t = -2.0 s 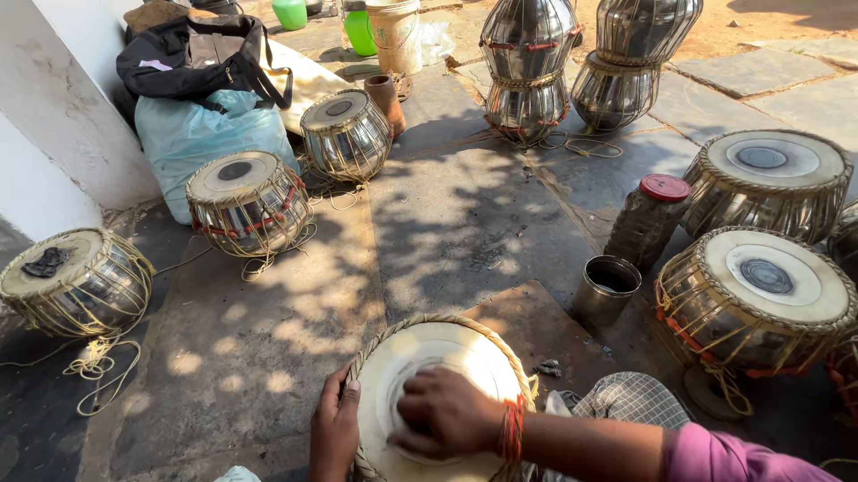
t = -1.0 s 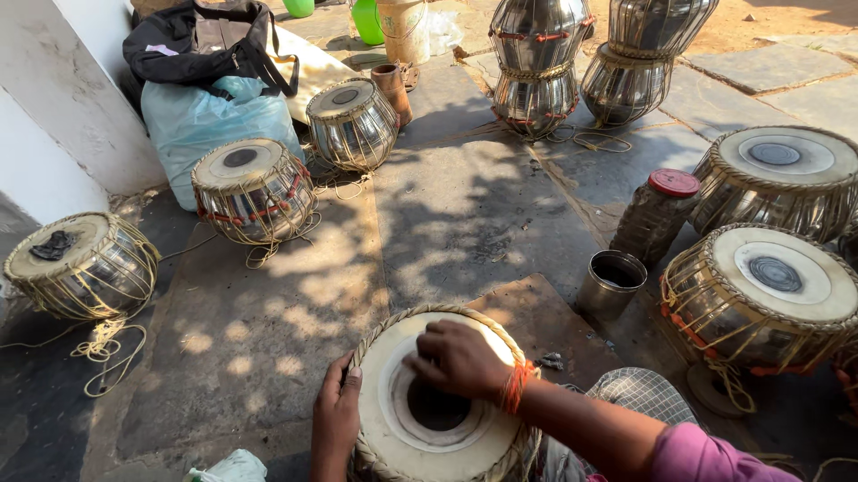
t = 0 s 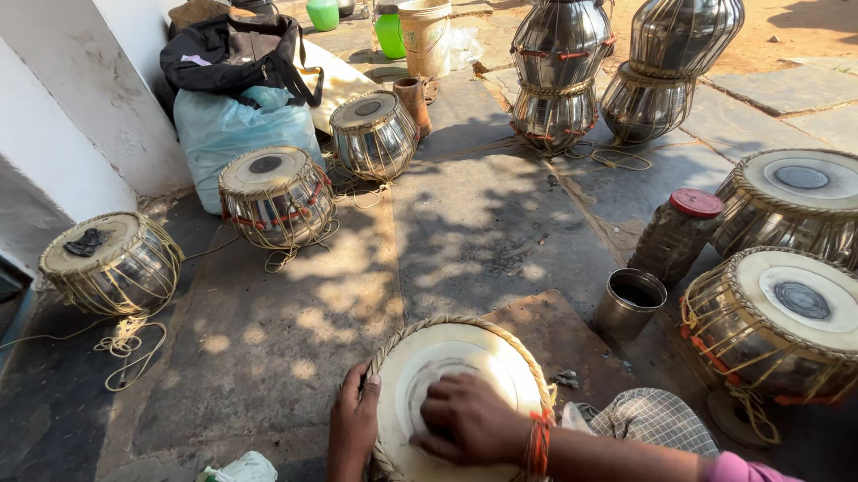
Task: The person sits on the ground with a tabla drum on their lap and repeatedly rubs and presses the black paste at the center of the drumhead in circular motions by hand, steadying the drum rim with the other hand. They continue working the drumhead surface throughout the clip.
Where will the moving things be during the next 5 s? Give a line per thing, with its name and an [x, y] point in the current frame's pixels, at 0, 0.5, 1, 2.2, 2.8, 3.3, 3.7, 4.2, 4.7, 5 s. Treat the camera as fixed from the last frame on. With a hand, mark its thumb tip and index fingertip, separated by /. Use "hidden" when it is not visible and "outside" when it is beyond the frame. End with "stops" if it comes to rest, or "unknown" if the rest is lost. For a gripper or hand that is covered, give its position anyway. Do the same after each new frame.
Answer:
right hand: [425, 425]/[449, 415] [420, 442]/[443, 428] [423, 379]/[447, 377] [419, 383]/[444, 379] [419, 460]/[443, 442] [418, 427]/[445, 418] [423, 426]/[450, 420] [425, 377]/[445, 368] [421, 396]/[440, 388] [427, 383]/[445, 375]

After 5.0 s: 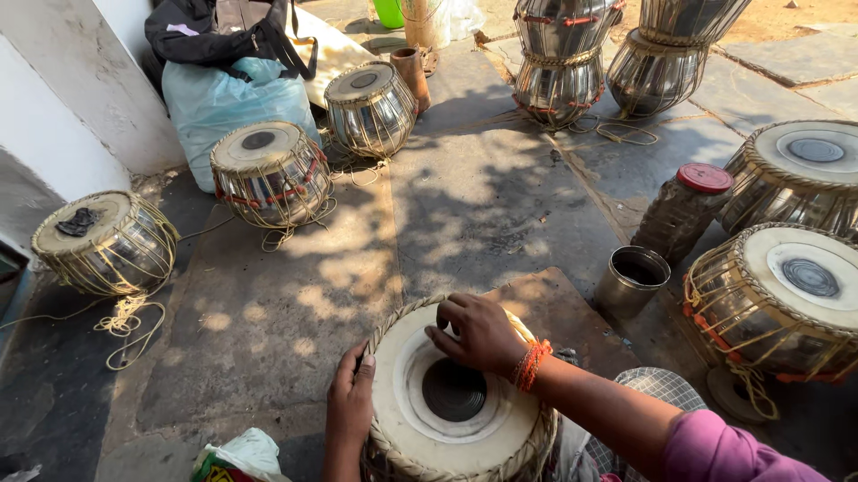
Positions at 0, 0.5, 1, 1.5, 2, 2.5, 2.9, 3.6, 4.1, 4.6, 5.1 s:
left hand: [368, 354]/[363, 341] [373, 355]/[369, 343] [380, 354]/[371, 344] [378, 355]/[372, 345] [374, 355]/[369, 343] [377, 355]/[369, 343] [378, 354]/[370, 343] [369, 350]/[372, 337] [378, 351]/[382, 325] [378, 346]/[382, 334] [377, 346]/[383, 334]
right hand: [426, 362]/[444, 353] [418, 391]/[441, 379] [417, 444]/[439, 429] [422, 359]/[442, 357] [423, 356]/[447, 354] [413, 403]/[442, 392] [413, 405]/[442, 396] [394, 349]/[412, 333] [384, 420]/[409, 401] [396, 409]/[422, 398] [398, 350]/[423, 348]

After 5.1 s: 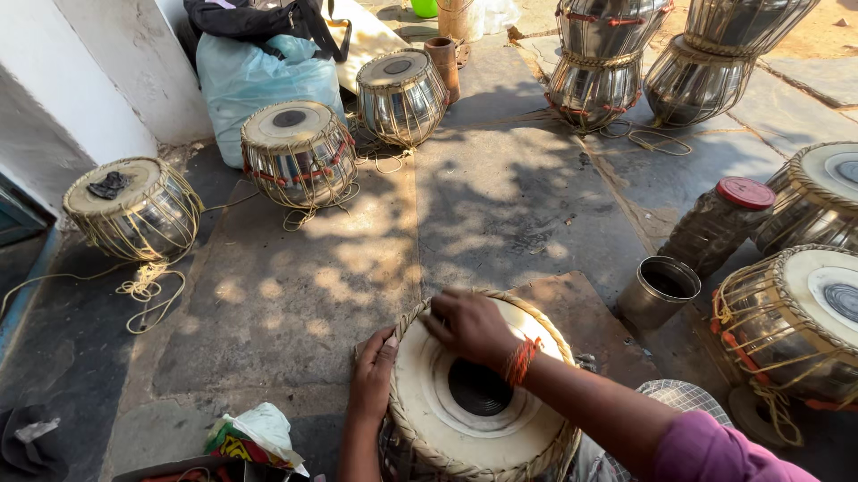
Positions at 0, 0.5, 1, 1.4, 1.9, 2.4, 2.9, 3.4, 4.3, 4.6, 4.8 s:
left hand: [393, 335]/[399, 323] [390, 335]/[394, 324] [390, 331]/[400, 325] [386, 330]/[394, 327] [383, 330]/[393, 324] [381, 333]/[387, 327] [378, 330]/[379, 326] [378, 330]/[388, 331] stops
right hand: [416, 340]/[440, 341] [408, 346]/[436, 345] [404, 419]/[426, 401] [401, 428]/[425, 408] [402, 383]/[414, 363] [400, 329]/[423, 327] [395, 375]/[419, 360] [397, 383]/[423, 373] [403, 333]/[428, 331] [401, 398]/[421, 380] [394, 345]/[419, 335]

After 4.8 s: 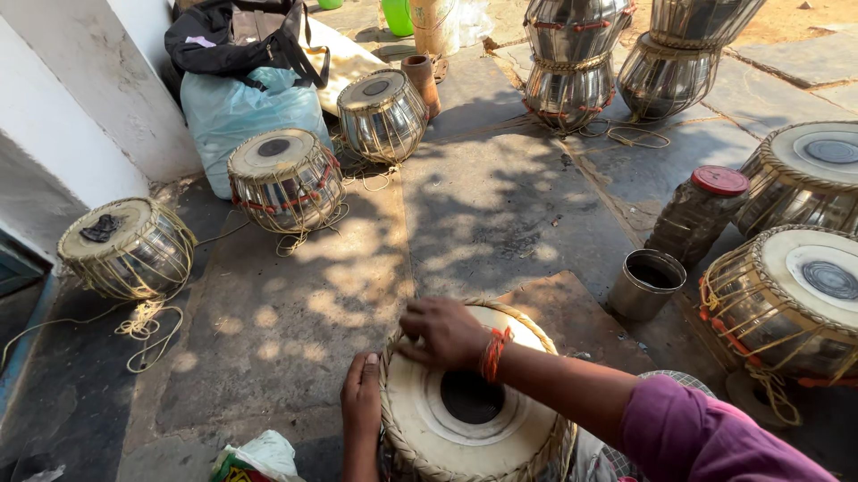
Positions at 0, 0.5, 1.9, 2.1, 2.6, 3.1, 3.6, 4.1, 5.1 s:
tabla drum with cream head and black center: [473, 394] [458, 388] [445, 396] [446, 395] [440, 393] stops
small pale rubbing piece: hidden [398, 347] hidden hidden [467, 384] [465, 381] [462, 378] hidden hidden
left hand: [371, 347]/[384, 346] [437, 388]/[405, 352] [459, 349]/[446, 349] [456, 356]/[442, 354] [472, 368]/[457, 373] [437, 342]/[422, 350] [467, 367]/[448, 366] [463, 364]/[448, 358] [468, 372]/[448, 361]
right hand: [391, 360]/[415, 348] [406, 338]/[388, 323] [493, 340]/[482, 325] stops

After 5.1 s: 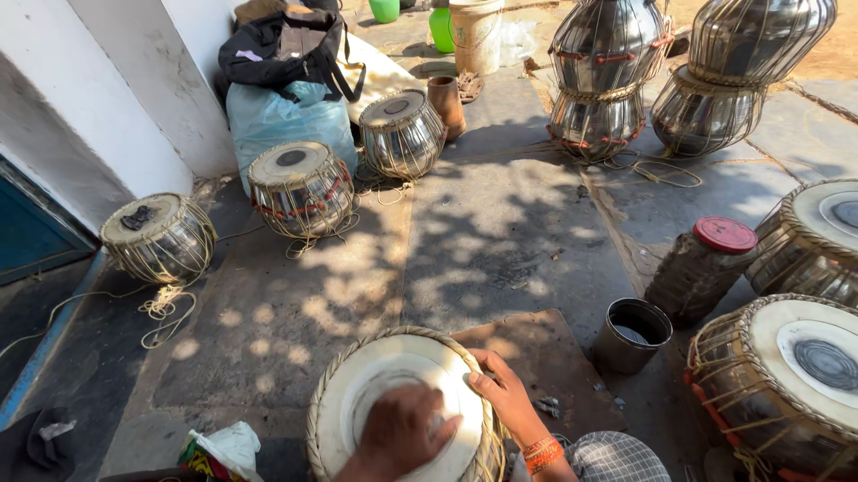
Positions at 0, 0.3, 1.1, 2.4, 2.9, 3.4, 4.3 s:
small pale rubbing piece: hidden [408, 382] [429, 415] hidden [413, 390] hidden hidden
left hand: [434, 397]/[416, 383] [424, 384]/[405, 376] [432, 402]/[417, 395] [416, 372]/[397, 370] [429, 398]/[403, 393] [426, 405]/[409, 397] [409, 372]/[390, 373]

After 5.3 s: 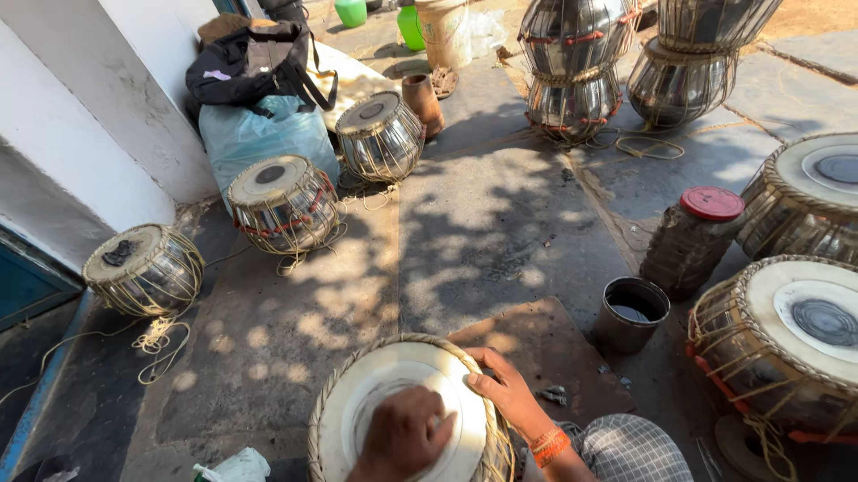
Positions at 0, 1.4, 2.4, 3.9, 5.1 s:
tabla drum with cream head and black center: [406, 415] [426, 401] [450, 409] [452, 415] [452, 417]
left hand: [438, 410]/[424, 412] [394, 373]/[379, 335] [372, 359]/[380, 341] [369, 365]/[377, 354] [367, 367]/[375, 355]
right hand: [463, 373]/[454, 354] [424, 421]/[436, 386] [387, 382]/[410, 380] [388, 404]/[413, 401] [389, 394]/[411, 392]

